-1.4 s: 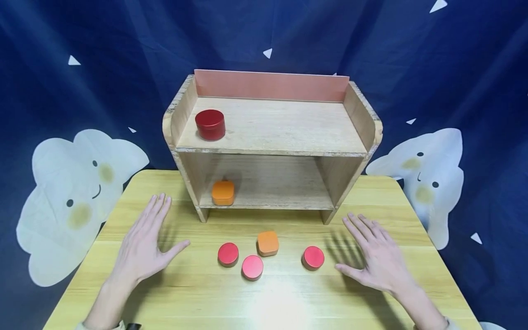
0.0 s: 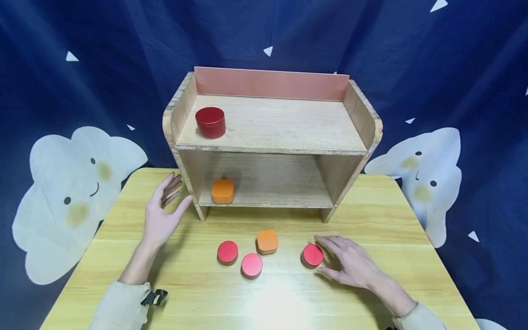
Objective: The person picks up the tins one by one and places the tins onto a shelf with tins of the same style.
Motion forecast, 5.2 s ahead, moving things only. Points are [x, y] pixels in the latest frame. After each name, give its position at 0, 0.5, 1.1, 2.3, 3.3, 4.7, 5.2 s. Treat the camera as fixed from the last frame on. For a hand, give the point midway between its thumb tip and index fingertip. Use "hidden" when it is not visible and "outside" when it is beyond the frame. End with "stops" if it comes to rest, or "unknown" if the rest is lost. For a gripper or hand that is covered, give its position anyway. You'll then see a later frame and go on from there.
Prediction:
round red tin: [312, 256] [312, 256] [312, 255] [307, 247] [301, 225] [270, 168] [253, 145]
right hand: [315, 255] [312, 256] [309, 258] [305, 250] [298, 227] [266, 167] [250, 144]

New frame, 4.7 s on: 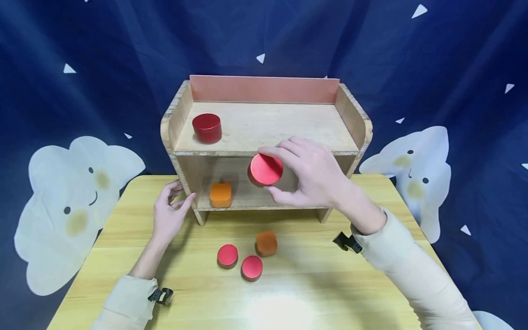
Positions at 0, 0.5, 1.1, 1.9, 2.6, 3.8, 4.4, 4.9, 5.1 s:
round red tin: [266, 170] [248, 148] [243, 136] [240, 130] stops
right hand: [261, 169] [246, 147] [239, 135] [236, 127] [239, 127] [266, 168] [265, 209] [263, 231] [264, 237]

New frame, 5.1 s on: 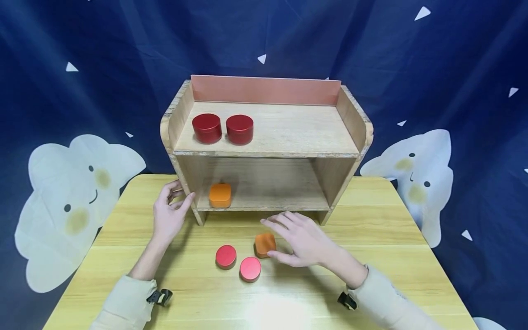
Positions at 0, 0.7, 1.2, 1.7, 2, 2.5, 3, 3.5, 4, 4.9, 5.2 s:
square orange tin: [265, 245] [265, 245] [265, 245] [265, 244] [265, 244] [266, 245] [265, 245] [262, 240] [259, 231] [250, 213] [251, 207]
right hand: [262, 239] [261, 246] [262, 247] [263, 247] [263, 247] [263, 248] [263, 248] [260, 244] [257, 233] [247, 216] [248, 210]

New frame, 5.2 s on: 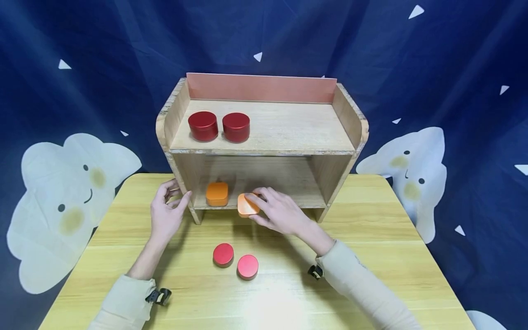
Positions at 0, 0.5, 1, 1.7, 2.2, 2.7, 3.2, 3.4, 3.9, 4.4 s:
square orange tin: [248, 205] [246, 200] [244, 196] stops
right hand: [245, 208] [242, 202] [240, 197] [239, 194] [243, 195] [250, 203] [255, 218] [255, 224] [253, 244] [249, 260]

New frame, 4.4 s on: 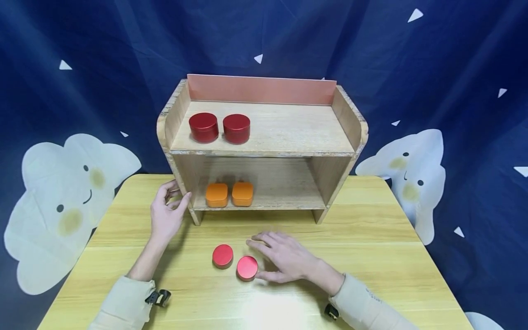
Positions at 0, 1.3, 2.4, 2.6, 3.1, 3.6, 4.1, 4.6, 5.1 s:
round red tin: [248, 268] [247, 268] [249, 264] [250, 262] [253, 251] [261, 232] [268, 212] [273, 198] [275, 187]
right hand: [249, 261] [241, 272] [245, 268] [245, 266] [249, 255] [257, 235] [264, 214] [268, 199] [270, 187]

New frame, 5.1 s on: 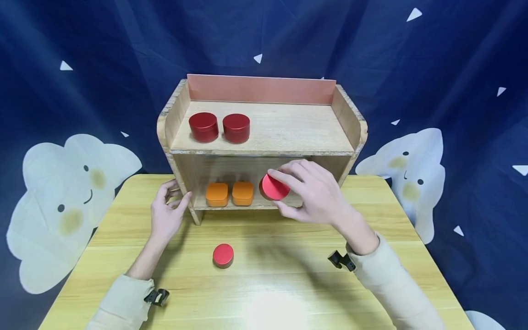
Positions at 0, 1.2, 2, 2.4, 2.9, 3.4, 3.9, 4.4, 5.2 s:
round red tin: [275, 186] [276, 144] [272, 138] [271, 137] [269, 134] stops
right hand: [270, 186] [274, 144] [268, 136] [267, 133] [265, 129] [264, 127] [268, 134] [273, 153] [267, 196]

